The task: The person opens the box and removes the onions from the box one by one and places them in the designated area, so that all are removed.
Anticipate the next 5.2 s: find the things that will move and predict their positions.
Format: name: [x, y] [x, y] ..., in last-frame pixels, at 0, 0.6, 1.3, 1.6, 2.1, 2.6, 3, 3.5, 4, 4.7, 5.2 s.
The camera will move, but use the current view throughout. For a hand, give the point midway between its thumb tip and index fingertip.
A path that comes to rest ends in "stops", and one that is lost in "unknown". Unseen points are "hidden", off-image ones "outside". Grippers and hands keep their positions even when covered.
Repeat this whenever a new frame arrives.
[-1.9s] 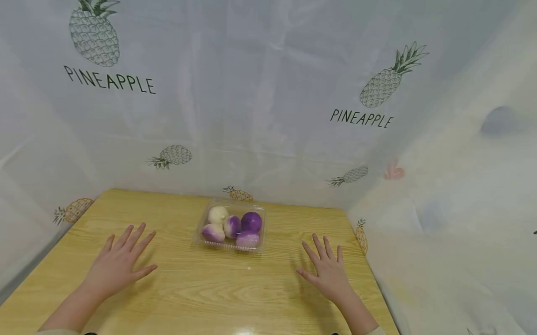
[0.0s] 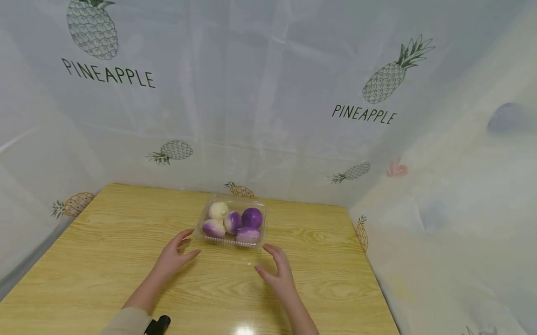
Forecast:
clear plastic clamshell box: [232, 221] [233, 221] [237, 226] [239, 227] [242, 228] [242, 228] [242, 228] [241, 228] [239, 232] [236, 238] [236, 239]
purple and lilac onion: [248, 235] [250, 234] [258, 231] [261, 230] [263, 226] [263, 224] [263, 224] [263, 225] [261, 229] [259, 238] [259, 238]
white onion with dark purple top: [233, 221] [234, 222] [237, 225] [240, 226] [243, 226] [243, 226] [243, 226] [243, 225] [240, 229] [238, 237] [238, 238]
left hand: [194, 243] [197, 248] [207, 261] [213, 266] [223, 269] [223, 269] [221, 267] [220, 268] [219, 270] stops
right hand: [260, 260] [243, 264] [236, 267] [233, 268] [231, 266] [229, 265] [228, 264] [226, 265] [224, 271] [220, 280] [221, 280]

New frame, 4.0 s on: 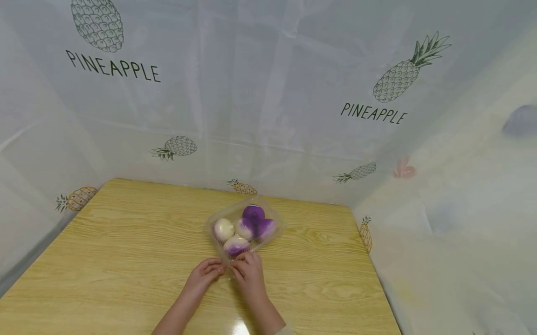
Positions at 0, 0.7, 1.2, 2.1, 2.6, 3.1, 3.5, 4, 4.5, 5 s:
clear plastic clamshell box: [243, 231] [240, 237] [240, 238] [239, 239] [239, 238] [238, 239] [238, 239] [238, 238] [234, 237] [225, 238]
purple and lilac onion: [265, 228] [263, 237] [263, 237] [263, 238] [262, 239] [261, 238] [261, 238] [261, 238] [255, 241] [246, 247]
white onion with dark purple top: [244, 228] [242, 236] [242, 237] [241, 239] [241, 238] [240, 239] [239, 239] [239, 238] [234, 237] [225, 238]
left hand: [222, 269] [218, 273] [220, 272] [217, 278] [217, 278] [217, 278] [216, 277] [215, 275] [198, 265] [185, 260]
right hand: [228, 270] [224, 280] [224, 279] [221, 283] [219, 283] [219, 284] [217, 283] [221, 281] [234, 275] [244, 272]

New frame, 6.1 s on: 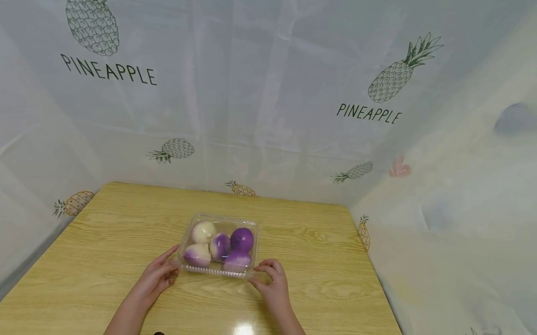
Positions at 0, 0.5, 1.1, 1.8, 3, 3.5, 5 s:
right hand: [251, 280] [249, 286] [248, 287] [246, 289] [246, 285] [247, 281] [253, 251]

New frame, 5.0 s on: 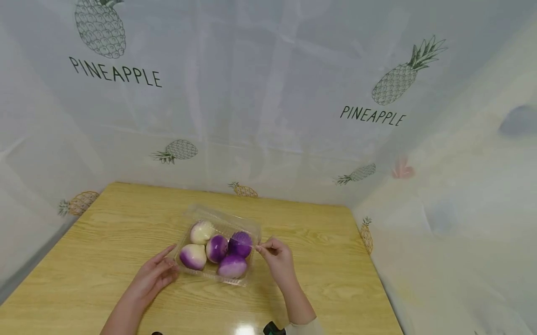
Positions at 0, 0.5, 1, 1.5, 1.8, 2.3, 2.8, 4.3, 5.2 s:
clear plastic clamshell box: [216, 248] [205, 247] [201, 248] [201, 247] stops
purple and lilac onion: [232, 267] [220, 270] [215, 269] [215, 269] [215, 269] [215, 269] [215, 269] [215, 269] [217, 263]
white onion with dark purple top: [216, 248] [203, 252] stops
left hand: [170, 258] [155, 262] [147, 268] [148, 272] stops
right hand: [256, 253] [251, 234] [248, 215] [248, 201] [251, 195] [248, 190] [244, 190] [224, 242] [217, 265]

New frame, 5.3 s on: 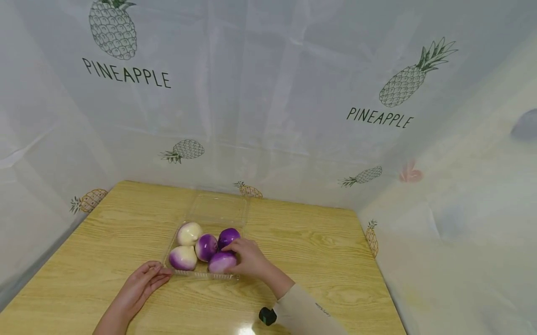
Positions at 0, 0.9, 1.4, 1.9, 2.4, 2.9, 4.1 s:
purple and lilac onion: [222, 262] [225, 259] [241, 246] [259, 236] [262, 234] [262, 228] [260, 235]
right hand: [222, 265] [226, 261] [243, 249] [259, 239] [263, 237] [263, 231] [259, 240]

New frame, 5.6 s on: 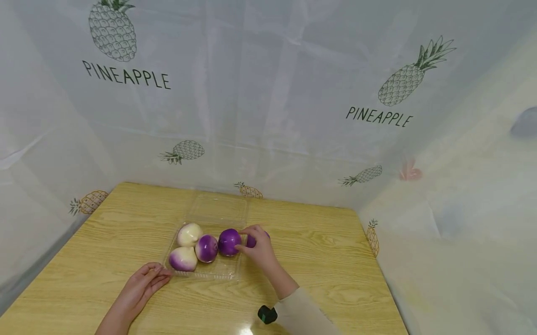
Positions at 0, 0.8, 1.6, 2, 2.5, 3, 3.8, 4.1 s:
white onion with dark purple top: [206, 248] [206, 248] [205, 248] [205, 248] [206, 245] [213, 240] [243, 238] [254, 236]
right hand: [236, 243] [208, 246] [193, 251] [195, 252] [197, 248] [205, 242] [240, 239] [253, 237]

